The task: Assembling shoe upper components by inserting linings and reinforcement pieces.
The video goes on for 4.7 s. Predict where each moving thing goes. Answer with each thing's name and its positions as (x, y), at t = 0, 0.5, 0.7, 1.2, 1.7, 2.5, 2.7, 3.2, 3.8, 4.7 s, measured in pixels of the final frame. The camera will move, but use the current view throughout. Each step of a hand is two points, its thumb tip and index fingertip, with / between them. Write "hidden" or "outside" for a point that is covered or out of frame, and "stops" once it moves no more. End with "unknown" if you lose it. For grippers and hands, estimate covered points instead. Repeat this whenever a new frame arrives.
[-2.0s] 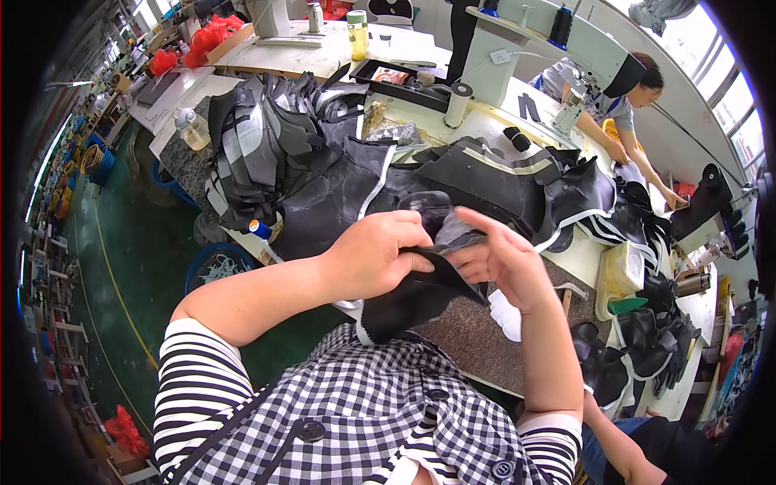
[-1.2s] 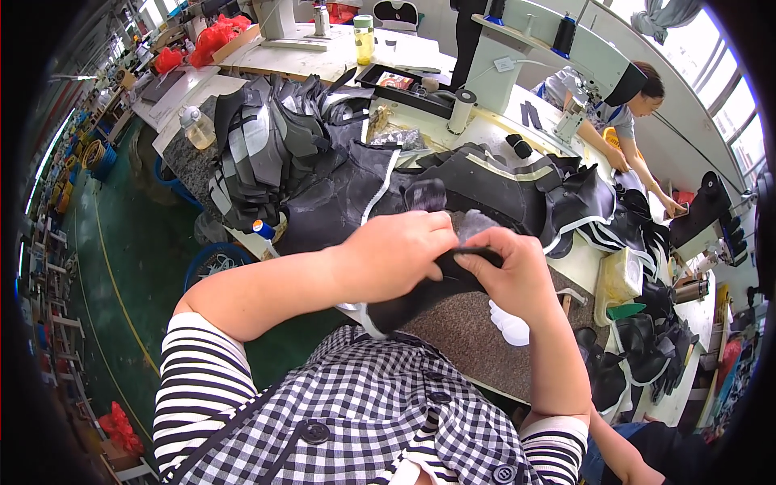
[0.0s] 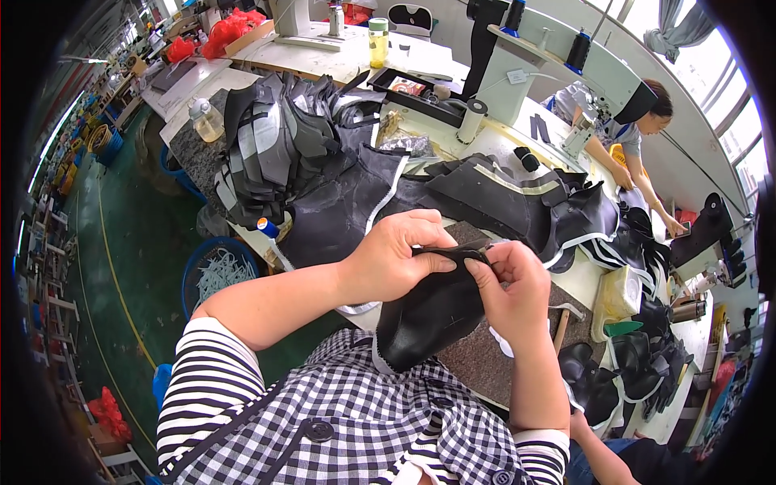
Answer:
black leather boot upper with grey fur lining: (434, 303) (436, 292) (439, 303) (442, 319) (448, 329) (450, 318) (446, 332) (437, 310) (481, 313) (390, 305)
left hand: (449, 269)/(452, 255) (432, 254)/(436, 244) (429, 260)/(431, 250) (442, 281)/(447, 265) (443, 298)/(446, 287) (458, 274)/(442, 277) (450, 323)/(441, 296) (422, 301)/(422, 285) (421, 339)/(424, 335) (379, 278)/(392, 265)
right hand: (469, 266)/(488, 263) (462, 283)/(481, 267) (471, 287)/(489, 277) (492, 290)/(476, 261) (481, 295)/(479, 289) (467, 284)/(481, 272) (462, 292)/(472, 281) (494, 296)/(500, 283) (472, 378)/(461, 353) (475, 286)/(480, 272)

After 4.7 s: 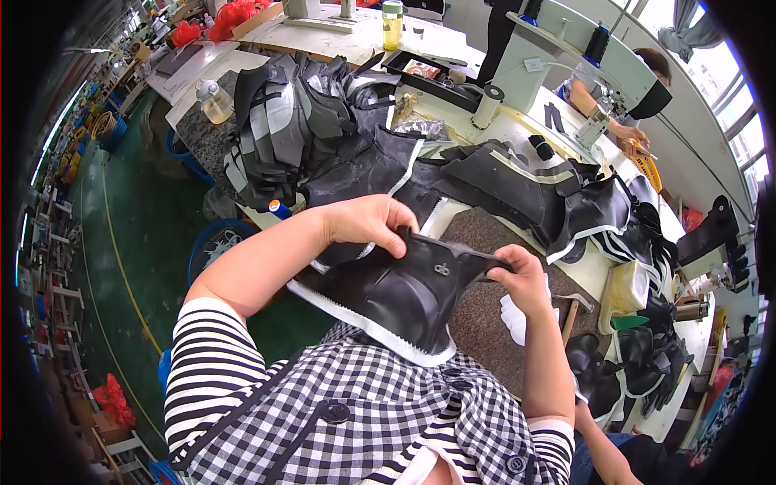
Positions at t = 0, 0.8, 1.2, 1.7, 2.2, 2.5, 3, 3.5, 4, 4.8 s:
black leather boot upper with grey fur lining: (406, 291) (461, 309) (445, 309) (447, 315) (451, 312) (457, 311) (453, 315) (439, 308) (437, 306) (442, 310)
left hand: (397, 264)/(410, 251) (387, 309)/(403, 278) (414, 292)/(413, 274) (408, 286)/(408, 280) (407, 273)/(406, 267) (409, 276)/(399, 246) (427, 299)/(432, 277) (411, 295)/(403, 284) (408, 300)/(395, 287) (448, 299)/(447, 283)
right hand: (490, 274)/(495, 259) (454, 369)/(456, 345) (437, 287)/(442, 271) (427, 287)/(433, 273) (428, 288)/(442, 273) (440, 285)/(453, 264) (468, 320)/(484, 311) (473, 301)/(474, 298) (466, 296)/(473, 288) (468, 290)/(472, 284)

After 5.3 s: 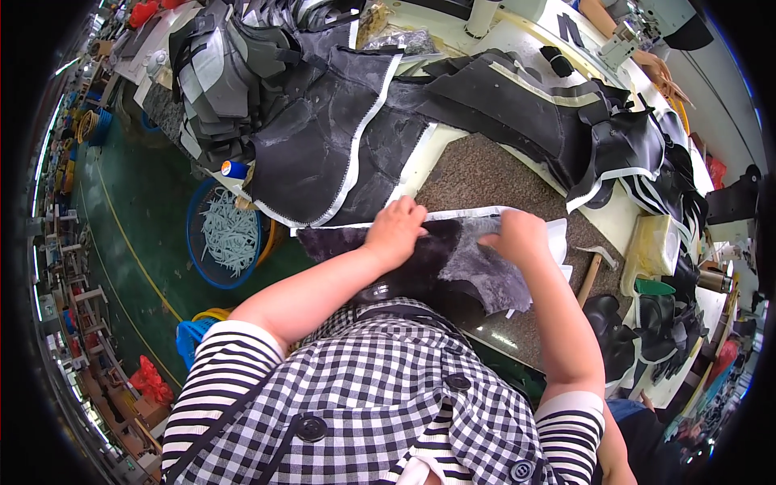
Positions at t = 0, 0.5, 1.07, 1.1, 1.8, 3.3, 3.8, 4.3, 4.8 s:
black leather boot upper with grey fur lining: (434, 255) (437, 264) (438, 263) (438, 263) (437, 261) (430, 244) (436, 275) (462, 222) (459, 248)
left hand: (424, 232)/(422, 217) (454, 240)/(465, 229) (466, 236)/(468, 225) (466, 234)/(467, 224) (470, 232)/(492, 218) (439, 233)/(443, 206) (440, 268)/(456, 263) (493, 202)/(517, 199) (472, 246)/(491, 223)
right hand: (486, 243)/(506, 230) (509, 280)/(515, 275) (514, 279)/(523, 269) (512, 280)/(519, 270) (505, 274)/(507, 266) (517, 279)/(542, 271) (508, 287)/(548, 247) (586, 300)/(589, 262) (504, 304)/(511, 297)

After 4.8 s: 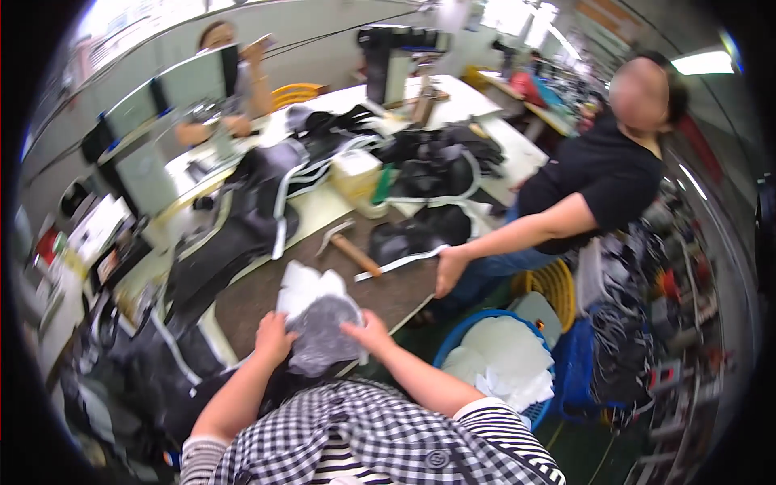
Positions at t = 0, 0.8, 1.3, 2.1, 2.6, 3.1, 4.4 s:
black leather boot upper with grey fur lining: (309, 346) (315, 356) (311, 361) (360, 309) stops
left hand: (298, 336)/(287, 314) (280, 339)/(281, 335) (293, 338)/(291, 337) (268, 313)/(270, 316) (267, 347)/(268, 335) stops
right hand: (344, 328)/(347, 320) (374, 333)/(374, 328) (297, 347)/(293, 342) (333, 367)/(324, 363) (353, 369)/(357, 364) stops

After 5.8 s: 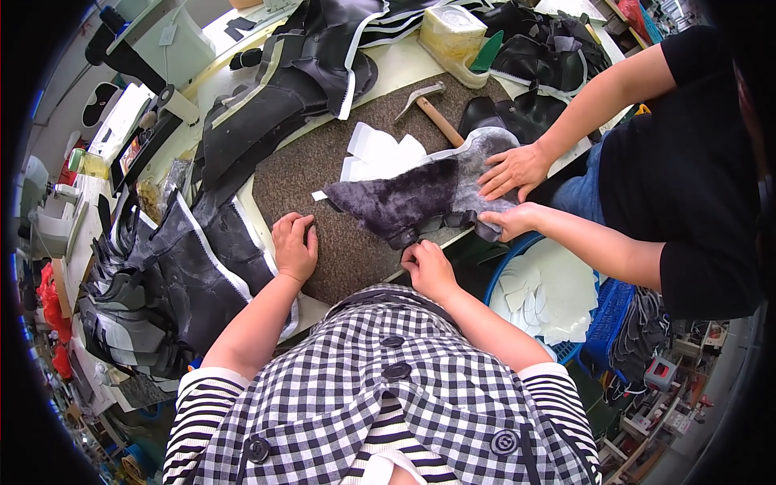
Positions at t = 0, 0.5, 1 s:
left hand: (312, 230)/(310, 218) (311, 230)/(309, 219) (348, 258)/(352, 240)
right hand: (408, 265)/(409, 259) (405, 265)/(408, 260) (483, 257)/(494, 246)

